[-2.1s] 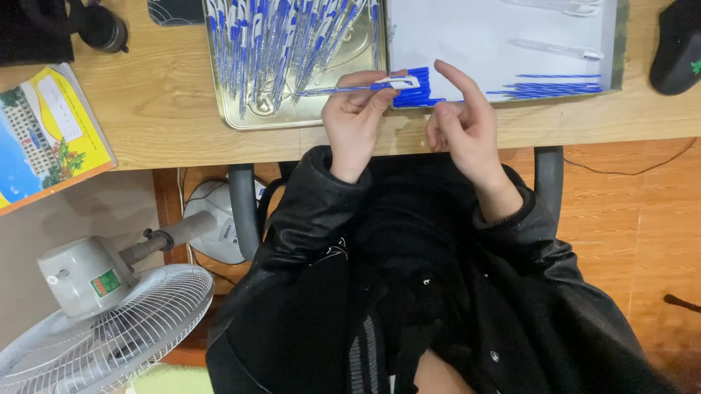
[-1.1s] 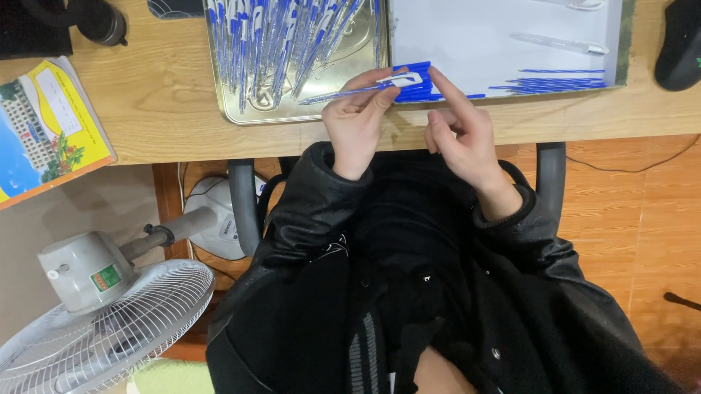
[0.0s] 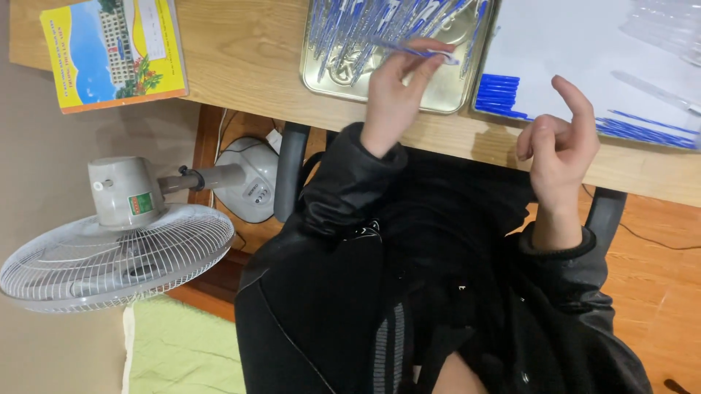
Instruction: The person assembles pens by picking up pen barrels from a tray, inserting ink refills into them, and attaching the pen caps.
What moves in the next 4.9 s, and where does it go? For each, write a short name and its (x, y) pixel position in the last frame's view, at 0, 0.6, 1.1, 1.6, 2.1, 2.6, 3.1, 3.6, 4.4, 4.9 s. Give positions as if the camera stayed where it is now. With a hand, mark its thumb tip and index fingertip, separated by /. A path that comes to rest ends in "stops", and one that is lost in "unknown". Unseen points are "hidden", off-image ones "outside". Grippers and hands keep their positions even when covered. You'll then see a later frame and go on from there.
clear pen with blue button and white clip: (414, 51) (342, 3) outside hidden hidden hidden hidden hidden hidden hidden
clear pen barrel with white clip: (659, 94) (659, 94) (665, 69) (473, 13) (470, 14) (467, 74) (503, 92) (506, 91) (504, 97) (501, 101)
small metal pen spring: hidden hidden hidden hidden hidden (587, 48) (550, 83) hidden hidden hidden
left hand: (437, 61)/(444, 52) outside (431, 29)/(445, 10) (469, 43)/(467, 12) (465, 43)/(457, 26) (488, 71)/(487, 58) (526, 89)/(530, 76) (533, 91)/(534, 77) (528, 103)/(534, 86) (524, 102)/(530, 87)
right hand: (544, 119)/(555, 82) (693, 85)/(685, 65) (656, 66)/(667, 59) (527, 50)/(515, 36) (542, 48)/(535, 51) (598, 48)/(598, 45) (545, 84)/(550, 83) (641, 100)/(641, 107) (636, 128)/(639, 107) (621, 99)/(615, 95)

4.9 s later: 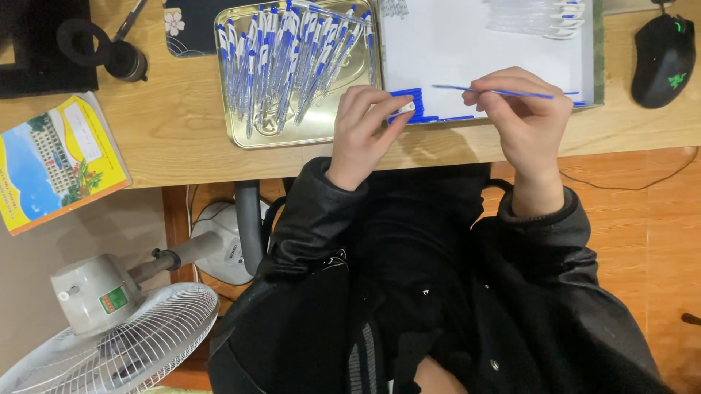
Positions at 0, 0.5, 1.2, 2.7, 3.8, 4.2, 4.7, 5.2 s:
clear pen barrel with white clip: (392, 115) (389, 115) (379, 107) (398, 114) (408, 111) (400, 103) (390, 106) (371, 113)
thin blue ink refill: (493, 92) (460, 90) hidden hidden hidden hidden hidden hidden
blue pen push-button cap: hidden hidden (412, 89) (420, 106) hidden hidden hidden hidden
left hand: (411, 111)/(409, 98) (408, 112)/(407, 97) (399, 104)/(397, 91) (409, 113)/(411, 97) (415, 117)/(416, 93) (407, 110)/(408, 89) (403, 109)/(407, 91) (390, 104)/(390, 104)
right hand: (480, 89)/(473, 87) (443, 91)/(437, 96) (419, 85)/(421, 80) (430, 108)/(422, 102) (662, 290)/(613, 270) outside/(665, 339) (670, 309)/(663, 285) outside/(646, 237)

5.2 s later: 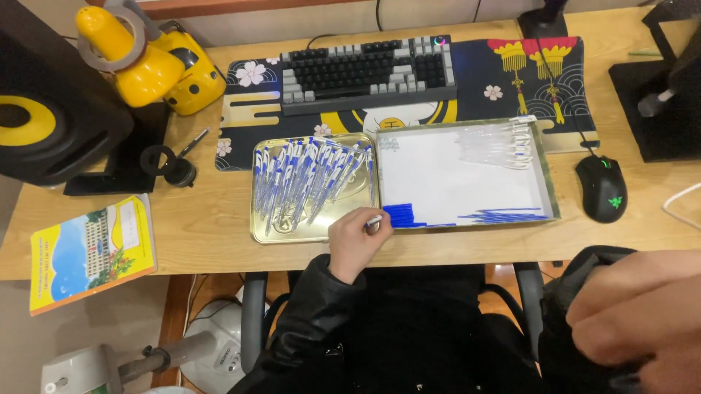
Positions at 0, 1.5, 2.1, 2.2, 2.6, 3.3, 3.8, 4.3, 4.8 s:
clear pen barrel with white clip: (370, 222) (351, 217) (350, 189) (345, 181) (336, 170) (293, 174) stops
left hand: (386, 216)/(386, 216) (365, 213)/(366, 204) (356, 203)/(352, 176) (350, 198)/(346, 172) (341, 187)/(335, 165) (379, 199)/(381, 189) (376, 200)/(383, 195) (336, 186)/(348, 183) (339, 184)/(352, 182)
right hand: (646, 342)/(572, 322) (590, 181)/(608, 166) (587, 184)/(604, 166) (582, 187)/(598, 168) (588, 184)/(613, 170) (470, 154)/(464, 147) (458, 151)/(454, 150) (390, 195)/(385, 186) (388, 186)/(386, 169)

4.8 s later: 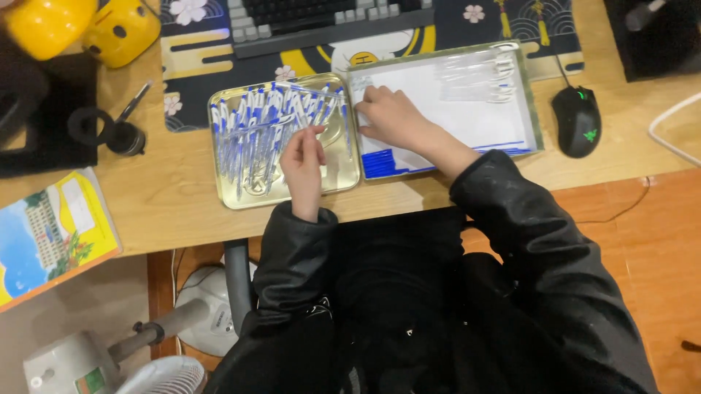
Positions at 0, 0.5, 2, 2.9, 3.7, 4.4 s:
clear pen barrel with white clip: (303, 123) (338, 129) (343, 137) (342, 134) (342, 133) (336, 142)
thin blue ink refill: hidden hidden hidden (467, 140) (433, 85) (405, 93)
left hand: (309, 132)/(322, 128) (343, 137)/(348, 136) (345, 145)/(344, 131) (349, 144)/(343, 132) (347, 145)/(345, 133) (344, 147)/(342, 132)
right hand: (363, 130)/(359, 111) (364, 127)/(359, 116) (363, 126)/(353, 109) (473, 146)/(478, 142) (431, 98)/(422, 101) (405, 90)/(404, 89)

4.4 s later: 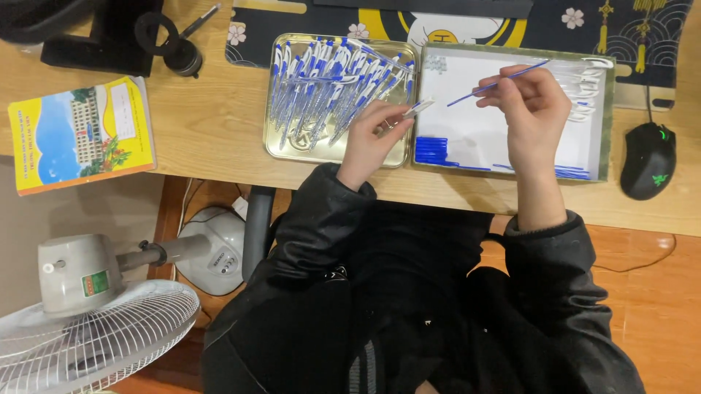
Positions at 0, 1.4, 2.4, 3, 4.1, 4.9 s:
black computer mouse with green logo: (647, 160) (647, 160) (647, 160) (647, 160) (647, 161) (633, 148)
clear pen barrel with white clip: (402, 117) (409, 119) (410, 123) (420, 125) (386, 100) (377, 109)
thin blue ink refill: (498, 83) (453, 99) hidden hidden hidden hidden
left hand: (409, 124)/(411, 109) (415, 126)/(416, 110) (415, 130)/(419, 115) (416, 129)/(424, 118) (392, 118)/(392, 86) (384, 116)/(354, 72)
right hand: (501, 79)/(499, 78) (444, 120)/(438, 114) (464, 114)/(457, 112) (461, 117)/(455, 116) (643, 151)/(692, 138) (616, 148)/(641, 126)

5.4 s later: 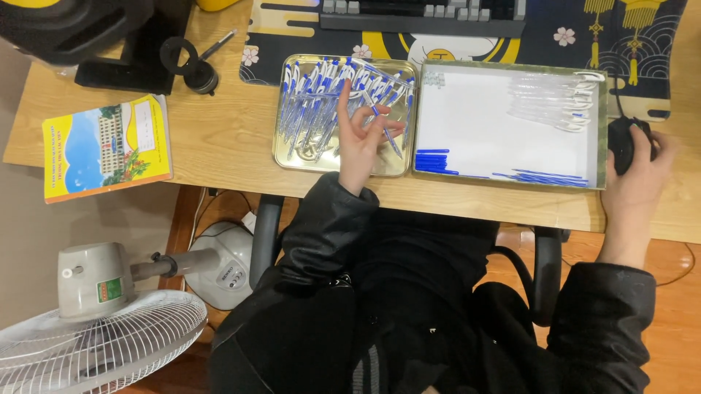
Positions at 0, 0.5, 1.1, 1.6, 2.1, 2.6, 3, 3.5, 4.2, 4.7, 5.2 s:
clear pen barrel with white clip: (380, 121) (385, 126) (383, 93) hidden hidden hidden hidden hidden hidden hidden hidden
clear pen barrel with white clip: hidden hidden (556, 123) (462, 132) (410, 110) (403, 104) (388, 92) (419, 114) (423, 138) (408, 133) (409, 134)
small metal pen spring: hidden hidden hidden hidden hidden hidden hidden (461, 89) (442, 127) (429, 129) (427, 130)
left hand: (382, 117)/(347, 82) (387, 121)/(373, 95) (386, 102)/(391, 81) (444, 142)/(450, 107) (392, 115)/(402, 98) (398, 113)/(396, 92) (391, 105)/(402, 98) (415, 128)/(422, 115) (439, 143)/(434, 134) (429, 137)/(403, 146) (431, 138)/(399, 150)
right hand: (614, 151)/(634, 128) (613, 151)/(635, 127) (564, 134)/(556, 120) (464, 135)/(454, 129) (443, 95)/(439, 82) (460, 85)/(458, 84) (453, 95)/(451, 87) (465, 89)/(462, 80) (445, 128)/(441, 121) (434, 134)/(429, 129) (433, 130)/(428, 128)

